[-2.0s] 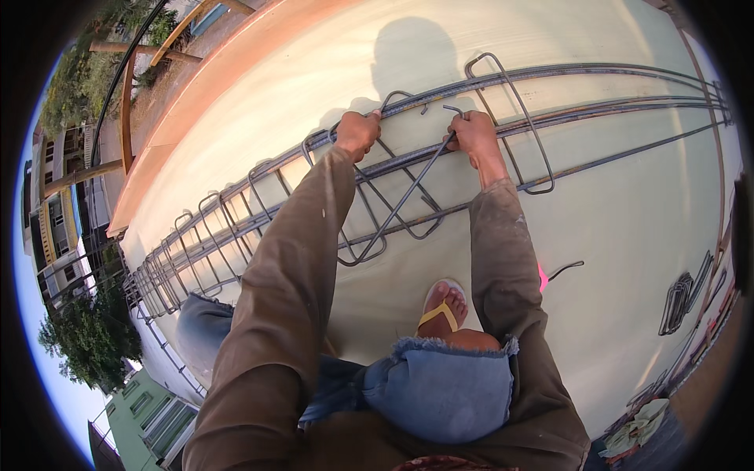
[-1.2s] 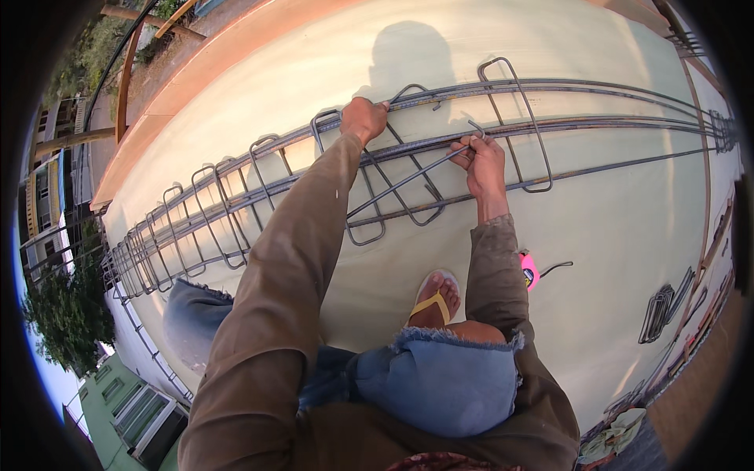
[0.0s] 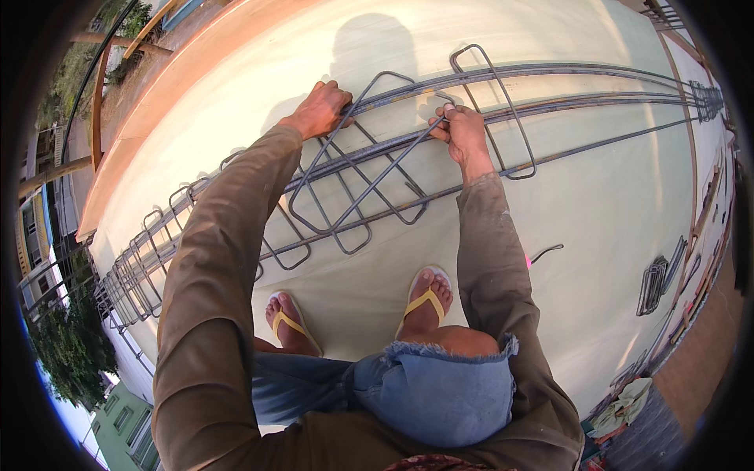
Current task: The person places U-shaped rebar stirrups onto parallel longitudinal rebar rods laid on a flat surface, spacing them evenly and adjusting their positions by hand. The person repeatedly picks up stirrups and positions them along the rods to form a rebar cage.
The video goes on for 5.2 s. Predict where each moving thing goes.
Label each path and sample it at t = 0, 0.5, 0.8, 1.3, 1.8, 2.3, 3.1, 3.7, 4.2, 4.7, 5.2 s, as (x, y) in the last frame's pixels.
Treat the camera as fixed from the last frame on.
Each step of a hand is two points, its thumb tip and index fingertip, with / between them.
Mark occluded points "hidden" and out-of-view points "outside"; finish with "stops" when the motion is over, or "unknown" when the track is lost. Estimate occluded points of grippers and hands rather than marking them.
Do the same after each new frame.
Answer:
open rebar stirrup with hooked ends: (368, 153) (371, 151) (380, 138) (480, 155) (614, 265) (580, 267) stops
rectangular rebar stirrup: (492, 112) (492, 112) (492, 112) (492, 112) (492, 112) (492, 112) (469, 114) (450, 137) (450, 137) (473, 123) (491, 106)
rectangular rebar stirrup: (384, 174) (384, 174) (384, 174) (384, 174) (384, 174) (384, 174) (384, 174) (371, 141) (417, 136) (394, 148) (394, 148)
left hand: (351, 122)/(345, 110) (350, 125)/(344, 115) (347, 128)/(346, 116) (314, 152)/(316, 137) (308, 204)/(309, 194) (299, 226)/(298, 211) (306, 395)/(300, 372) (304, 394)/(292, 381) (303, 384)/(283, 364) (268, 368)/(264, 339) (251, 328)/(248, 299)
right hand: (447, 106)/(440, 109) (453, 107)/(446, 108) (442, 76)/(434, 77) (572, 194)/(564, 185) (596, 327)/(599, 318) (544, 196)/(551, 186) (485, 156)/(493, 151) (402, 157)/(400, 161) (440, 140)/(437, 143) (458, 136)/(466, 129) (519, 118)/(521, 116)

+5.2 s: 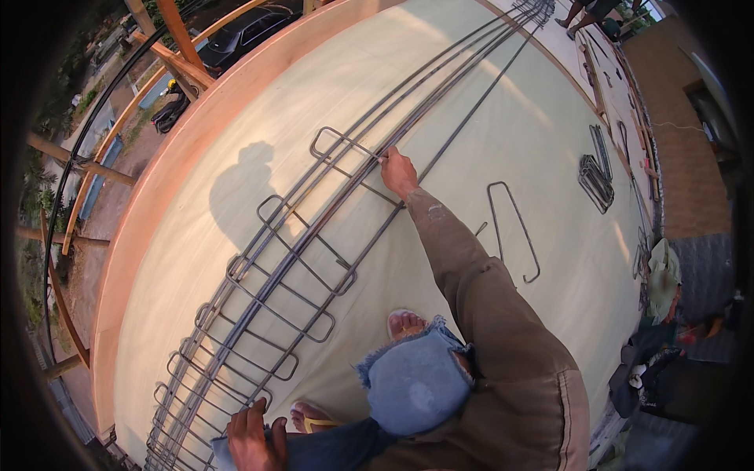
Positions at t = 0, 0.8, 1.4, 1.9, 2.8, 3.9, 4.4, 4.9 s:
bundle of rebar stirrups: (595, 184) (595, 184) (595, 184) (595, 184) (595, 184) (586, 188) (609, 177) (666, 145)
left hand: (275, 423)/(261, 402) (275, 440)/(266, 423) outside (728, 240)/(693, 239) (660, 118)/(647, 122) (665, 264)/(652, 258) (663, 258)/(650, 254) (685, 170)/(671, 167)
right hand: (383, 160)/(385, 157) (506, 312)/(508, 303) outside (656, 352)/(646, 353) (689, 286)/(683, 290) (587, 196)/(586, 188) (619, 190)/(617, 189) (671, 152)/(666, 150)

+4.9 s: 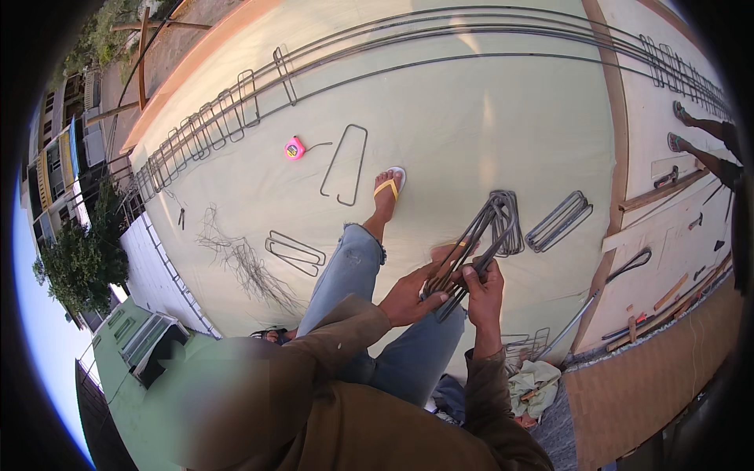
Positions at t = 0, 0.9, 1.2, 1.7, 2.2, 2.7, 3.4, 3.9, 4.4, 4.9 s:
bundle of rebar stirrups: (469, 253) (202, 266) (255, 314) (282, 316) (226, 257) (187, 204) (181, 77) outside outside (142, 3)
left hand: (441, 296)/(437, 268) (216, 270)/(226, 288) (257, 308)/(270, 320) (281, 309)/(292, 320) (254, 287)/(264, 296) (190, 211)/(196, 223) (173, 105)/(170, 120) outside (141, 6)/(150, 25) (133, 5)/(139, 12)
right hand: (469, 267)/(470, 258) (568, 250)/(574, 242) (602, 152)/(603, 146) (546, 115)/(546, 108) (532, 140)/(538, 136) (406, 86)/(425, 81) (272, 139)/(297, 143) outside outside (131, 6)/(137, 11)

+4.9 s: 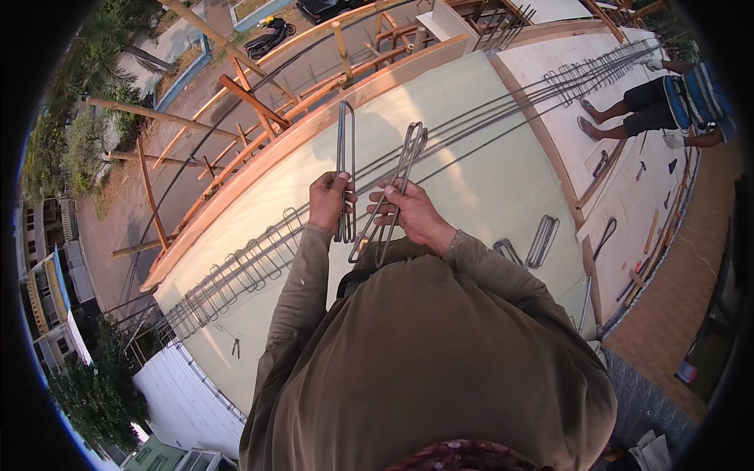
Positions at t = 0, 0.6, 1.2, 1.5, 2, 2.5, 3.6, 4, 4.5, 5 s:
rectangular rebar stirrup: (297, 230) (297, 230) (297, 230) (297, 230) (297, 230) (297, 230) (297, 230) (297, 230) (323, 215) (321, 216)
bundle of rebar stirrups: (345, 173) (342, 192) (345, 198) (323, 216) (369, 271) (384, 295) (426, 178) (448, 181) (467, 189) (463, 189)
rectangular rebar stirrup: hidden hidden (388, 196) (426, 169) (415, 255) (443, 245) hidden hidden hidden hidden
left hand: (345, 174)/(348, 180) (348, 193)/(350, 203) (344, 211)/(343, 214) (325, 220)/(325, 229) (366, 292)/(353, 293) (374, 300)/(363, 307) (443, 179)/(445, 181) (358, 192)/(353, 192) (322, 225)/(321, 228) (316, 223)/(318, 226)
right hand: (388, 186)/(378, 187) (363, 191)/(359, 195) (387, 169)/(379, 173) (421, 151)/(416, 158) (426, 273)/(435, 266) (451, 261)/(465, 260) (449, 171)/(439, 173) (465, 168)/(465, 171) (495, 182)/(500, 187) (504, 183)/(510, 188)

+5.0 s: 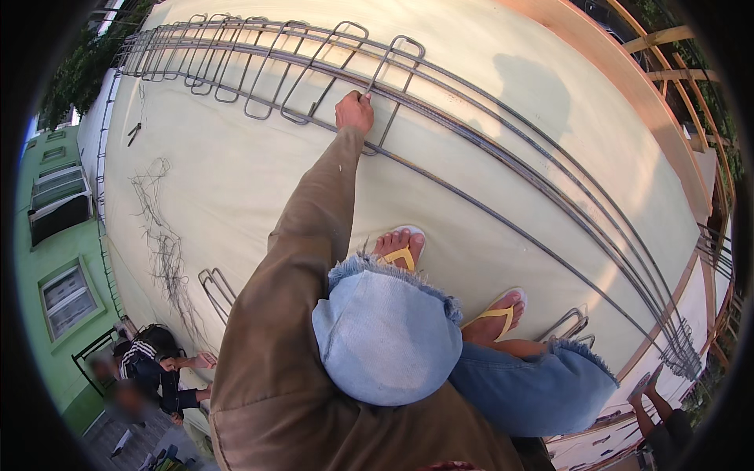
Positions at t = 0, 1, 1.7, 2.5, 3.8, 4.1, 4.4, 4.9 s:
rectangular rebar stirrup: (391, 94) (373, 90) stops
rectangular rebar stirrup: hidden (638, 297) (468, 133) (444, 185) (429, 207) (428, 188) (429, 182) (435, 172)
left hand: (367, 95)/(364, 103) (358, 93)/(345, 97) (440, 165)/(447, 164) (410, 123)/(399, 107) (408, 167)/(411, 176) (401, 161)/(408, 169) (415, 167)/(421, 176) (432, 160)/(430, 172)
right hand: (587, 374)/(580, 381) (654, 306)/(646, 301) (482, 141)/(477, 144) (461, 182)/(451, 184) (448, 218)/(454, 230) (433, 214)/(440, 222) (432, 194)/(431, 202) (445, 178)/(444, 193)

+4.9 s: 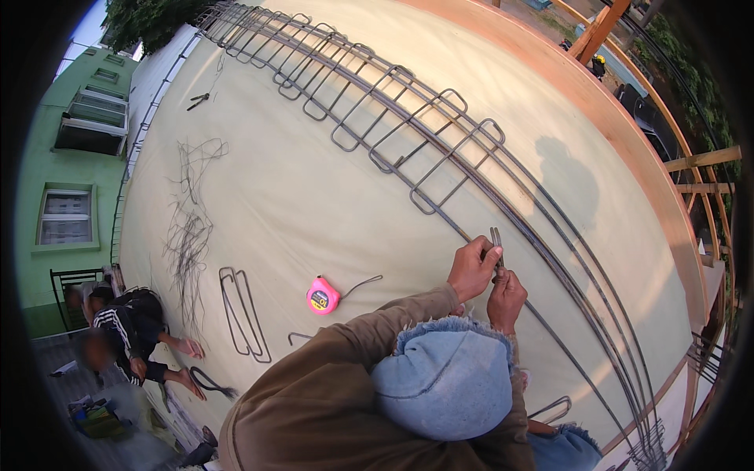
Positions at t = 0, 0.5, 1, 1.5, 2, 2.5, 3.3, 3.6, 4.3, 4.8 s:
rectangular rebar stirrup: (496, 259) (495, 262) (495, 265) (478, 253) (482, 313) (467, 322) (461, 314) (460, 311) (466, 298) (477, 285)
left hand: (498, 249)/(492, 258) (491, 251)/(489, 261) (485, 257)/(482, 268) (475, 239)/(478, 253) (477, 268)/(478, 256) (480, 276)/(478, 271) (487, 267)/(486, 262) (488, 262)/(483, 255) (508, 252)/(501, 242) (518, 243)/(517, 231)
right hand: (503, 266)/(496, 278) (506, 266)/(496, 275) (510, 259)/(504, 276) (491, 263)/(489, 268) (503, 285)/(490, 297) (489, 305)/(480, 311) (481, 304)/(470, 311) (485, 301)/(474, 308) (490, 290)/(482, 295) (491, 282)/(488, 281)

